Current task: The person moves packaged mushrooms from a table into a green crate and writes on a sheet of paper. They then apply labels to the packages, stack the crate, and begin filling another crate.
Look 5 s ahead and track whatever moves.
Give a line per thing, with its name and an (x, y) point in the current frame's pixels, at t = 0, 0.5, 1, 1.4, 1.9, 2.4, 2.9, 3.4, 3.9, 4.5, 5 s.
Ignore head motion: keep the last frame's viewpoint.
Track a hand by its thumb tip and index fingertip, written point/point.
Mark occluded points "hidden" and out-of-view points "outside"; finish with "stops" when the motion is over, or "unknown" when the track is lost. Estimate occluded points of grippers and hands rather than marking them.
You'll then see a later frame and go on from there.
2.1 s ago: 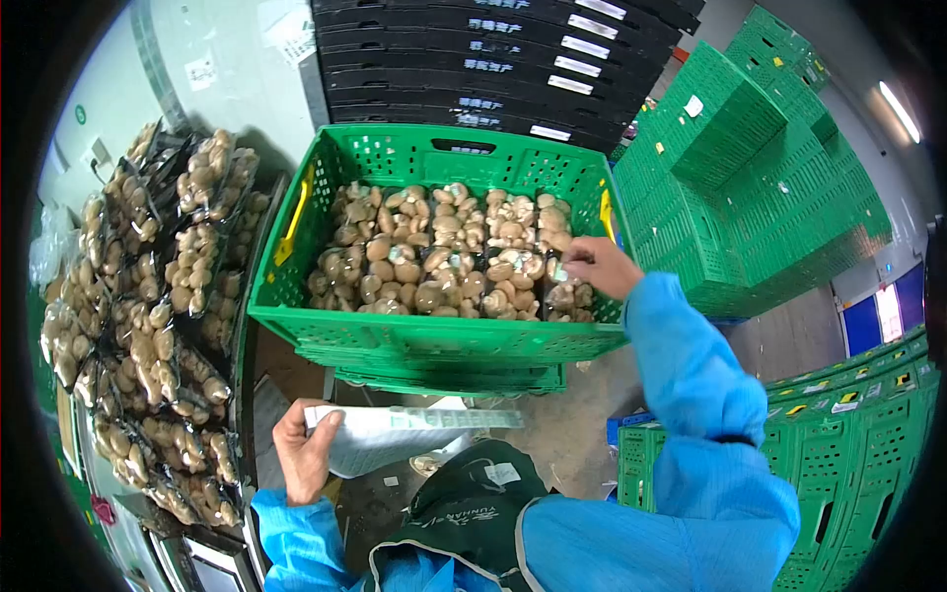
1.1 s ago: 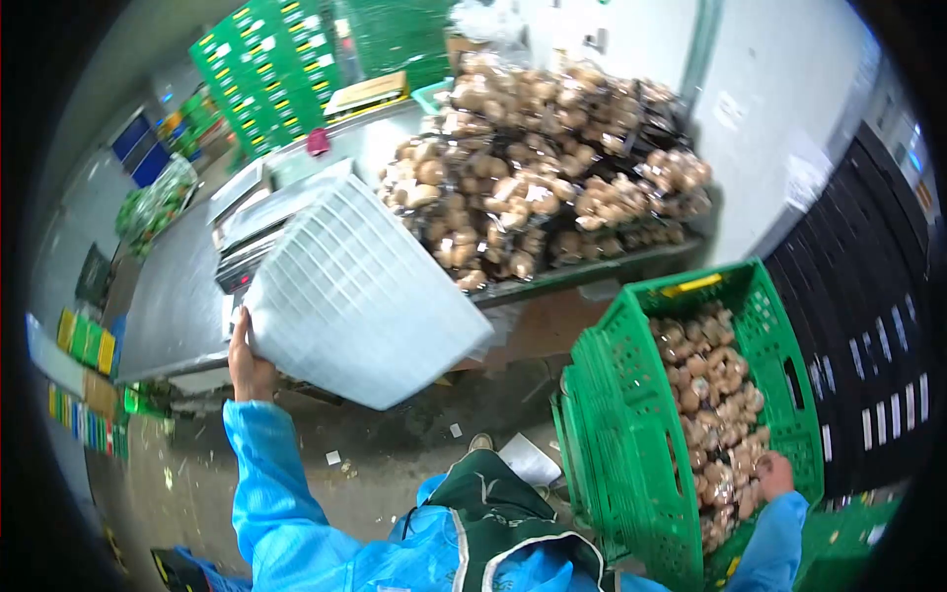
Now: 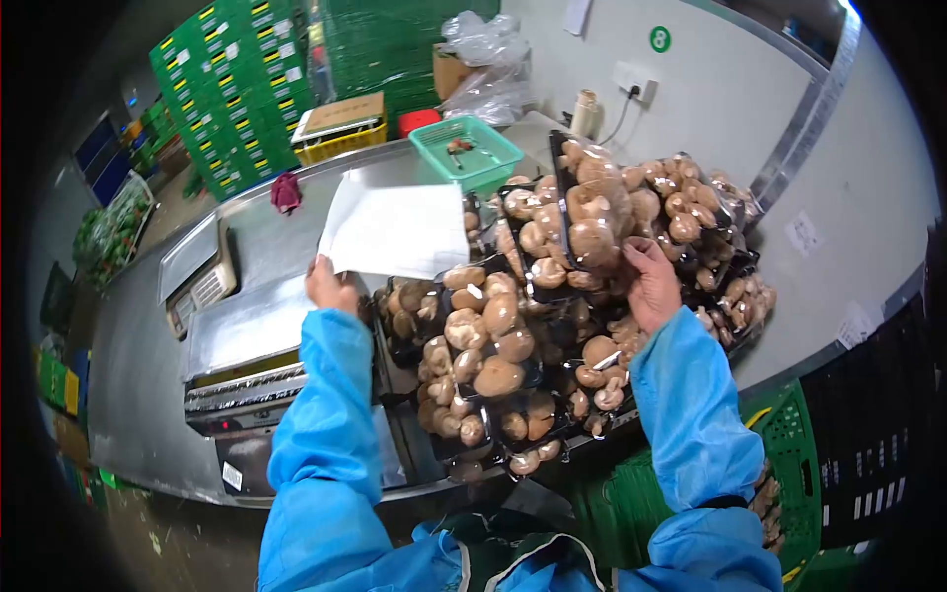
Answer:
white label sheet: (397, 229) (387, 259) (372, 250) stops
wrapped mushroom tray: (539, 237) (539, 237) (537, 221) (686, 283) (780, 442) (756, 435) (760, 435) (765, 432) (763, 434) (754, 430) (768, 479)
wrapped mushroom tray: (595, 203) (590, 209) (598, 215) (768, 341) (801, 490) (758, 480) (759, 472) (757, 477) (755, 470) (765, 474) (763, 470)
left hand: (333, 259)/(328, 253) (352, 287)/(327, 279) (523, 207)/(532, 210) (713, 328)/(708, 287) (800, 443)/(791, 418) (777, 439)/(775, 409) (760, 451)/(783, 431) (771, 436)/(773, 411) (771, 435)/(774, 419) (753, 454)/(763, 438) (774, 492)/(795, 476)
right hand: (629, 245)/(628, 240) (626, 237)/(620, 238) (618, 231)/(611, 231) (800, 384)/(789, 364) (805, 504)/(802, 501) (770, 493)/(765, 493) (773, 483)/(770, 484) (770, 490)/(768, 489) (771, 482)/(766, 483) (770, 502)/(782, 488) (805, 545)/(805, 538)

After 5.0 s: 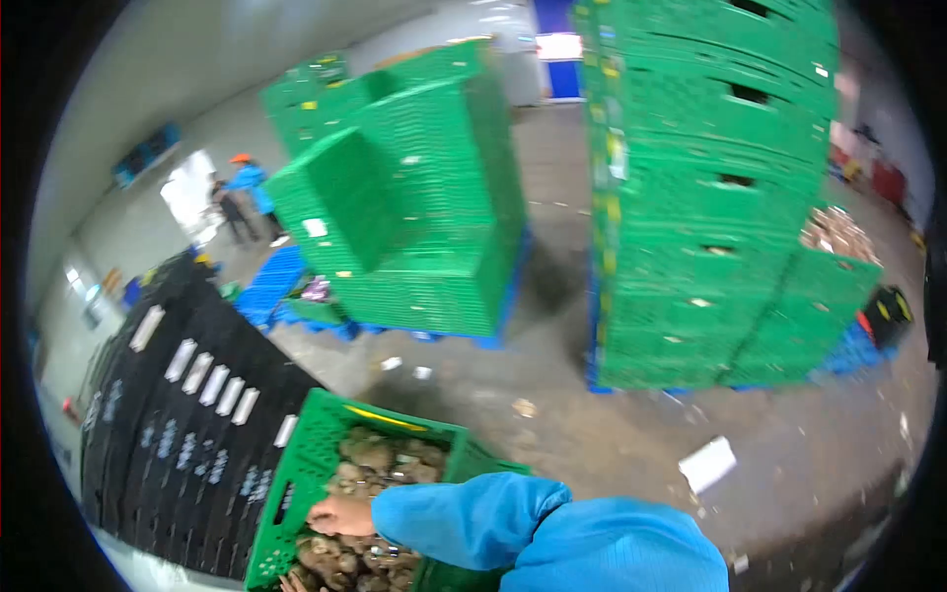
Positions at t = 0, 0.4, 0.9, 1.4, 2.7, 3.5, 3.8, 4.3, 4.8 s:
wrapped mushroom tray: (323, 562) (316, 579) outside stops
wrapped mushroom tray: hidden hidden hidden hidden (313, 531) (323, 518) (327, 514) (330, 521) (339, 523)
wrapped mushroom tray: hidden hidden hidden hidden hidden (326, 506) (365, 454) (377, 474) (332, 503)

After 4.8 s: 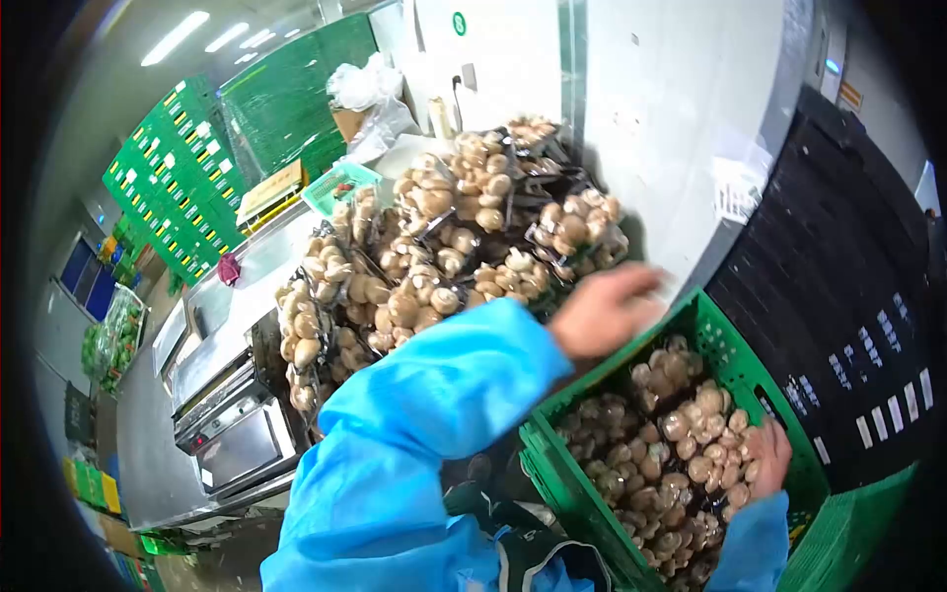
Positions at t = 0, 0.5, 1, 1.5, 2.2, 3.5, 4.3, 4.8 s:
wrapped mushroom tray: (698, 419) (698, 419) (698, 419) (698, 419) (698, 419) (700, 399) stops
wrapped mushroom tray: (744, 463) (747, 473) (750, 483) (752, 492) stops
wrapped mushroom tray: (482, 178) (454, 159) (795, 395) (806, 520) (743, 559) (788, 525) stops
left hand: (656, 317)/(659, 287) (418, 215)/(410, 195) (437, 203)/(426, 177) (727, 488)/(761, 464) (696, 430)/(687, 417) (662, 399)/(656, 397) (692, 407)/(719, 393) (693, 410)/(718, 395)
right hand: (765, 431)/(765, 421) (491, 166)/(488, 180) (800, 434)/(805, 425) (812, 528)/(818, 531) (748, 563)/(742, 559) (682, 433)/(693, 402) (695, 496)/(716, 453) (690, 474)/(705, 444)

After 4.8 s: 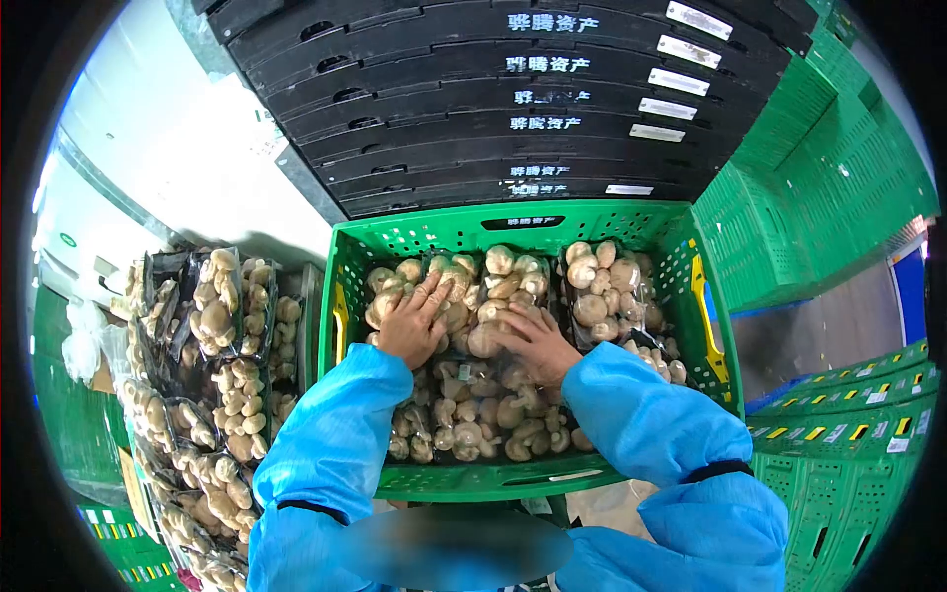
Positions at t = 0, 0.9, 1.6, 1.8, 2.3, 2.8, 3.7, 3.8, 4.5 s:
wrapped mushroom tray: (605, 289) (599, 290) (571, 289) (573, 290) (584, 298) (579, 297) (577, 292) (573, 291) hidden
wrapped mushroom tray: (651, 360) (651, 360) (651, 360) (651, 360) (659, 374) (671, 282) (648, 275) (641, 267) hidden
left hand: (444, 319)/(450, 282) (521, 289)/(523, 260) (524, 294)/(529, 261) (581, 310)/(596, 270) (573, 315)/(585, 279) (571, 315)/(584, 280) (573, 315)/(584, 279) (572, 314)/(588, 280) (204, 571)/(186, 560)
right hand: (519, 355)/(492, 328) (612, 274)/(639, 259) (583, 290)/(606, 257) (586, 291)/(605, 259) (637, 401)/(652, 353) (679, 257)/(679, 250) (650, 263)/(662, 243) (619, 289)/(629, 248) (241, 479)/(242, 466)

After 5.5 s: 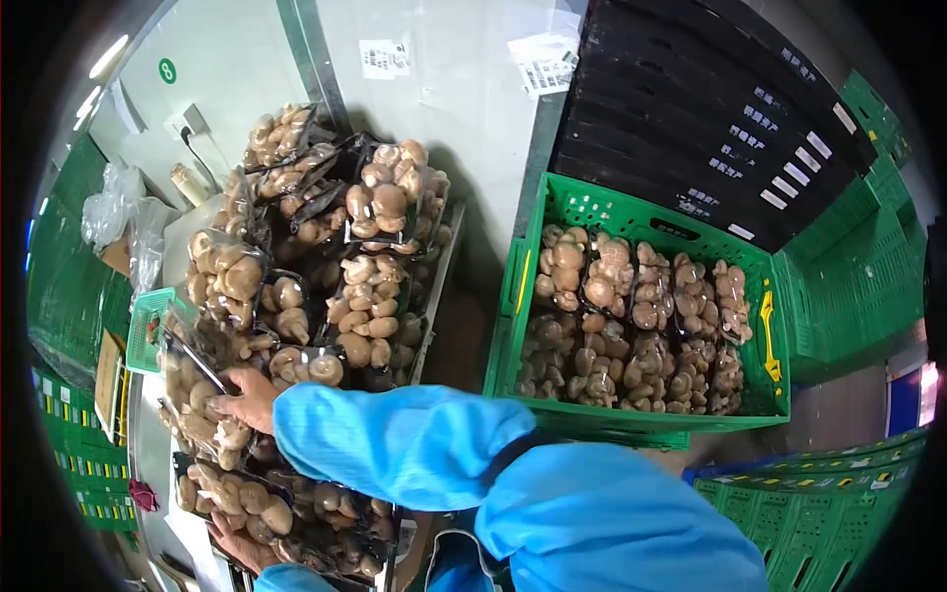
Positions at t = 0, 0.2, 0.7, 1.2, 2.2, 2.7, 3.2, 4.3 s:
wrapped mushroom tray: (203, 400) (316, 313) (557, 346) (547, 388) (559, 328) hidden hidden (552, 326)
wrapped mushroom tray: (237, 500) (219, 506) (509, 311) (613, 273) (609, 353) (621, 342) hidden (623, 355)
wrapped mushroom tray: hidden hidden hidden hidden hidden hidden (270, 435) (704, 345)
left hand: (208, 513)/(209, 500) (187, 515)/(192, 492) (413, 292)/(471, 277) (574, 230)/(588, 231) (605, 344)/(599, 295) (585, 346)/(589, 316) (307, 451)/(261, 432) (619, 366)/(639, 302)
right hand: (213, 404)/(212, 387) (373, 339)/(361, 300) (571, 370)/(565, 350) (562, 372)/(551, 366) (634, 331)/(616, 330) (646, 338)/(644, 324) (315, 375)/(325, 345) (703, 316)/(693, 306)

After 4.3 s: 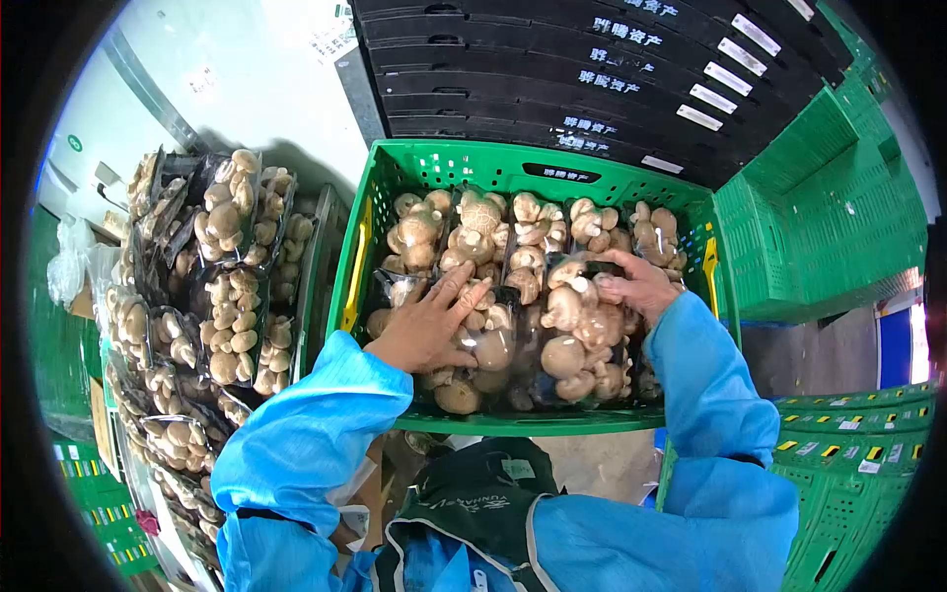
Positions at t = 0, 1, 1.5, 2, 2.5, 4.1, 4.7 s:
wrapped mushroom tray: (583, 333) (489, 404) (498, 401) (508, 398) (554, 360) hidden (570, 392)
wrapped mushroom tray: (129, 326) (128, 324) (142, 314) (536, 229) (609, 341) hidden hidden
wrapped mushroom tray: (145, 181) (145, 181) (145, 181) (145, 181) (145, 181) (147, 175) (649, 357)
left hand: (472, 361)/(486, 280) (116, 352)/(98, 350) (132, 394)/(113, 389) (199, 354)/(183, 293) (539, 361)/(562, 299) (132, 490)/(116, 460) (624, 259)/(628, 248)
right hand: (594, 287)/(584, 272) (479, 342)/(466, 277) (119, 329)/(133, 307) (571, 280)/(577, 239) (641, 362)/(641, 355) (165, 134)/(173, 129) (692, 350)/(687, 309)

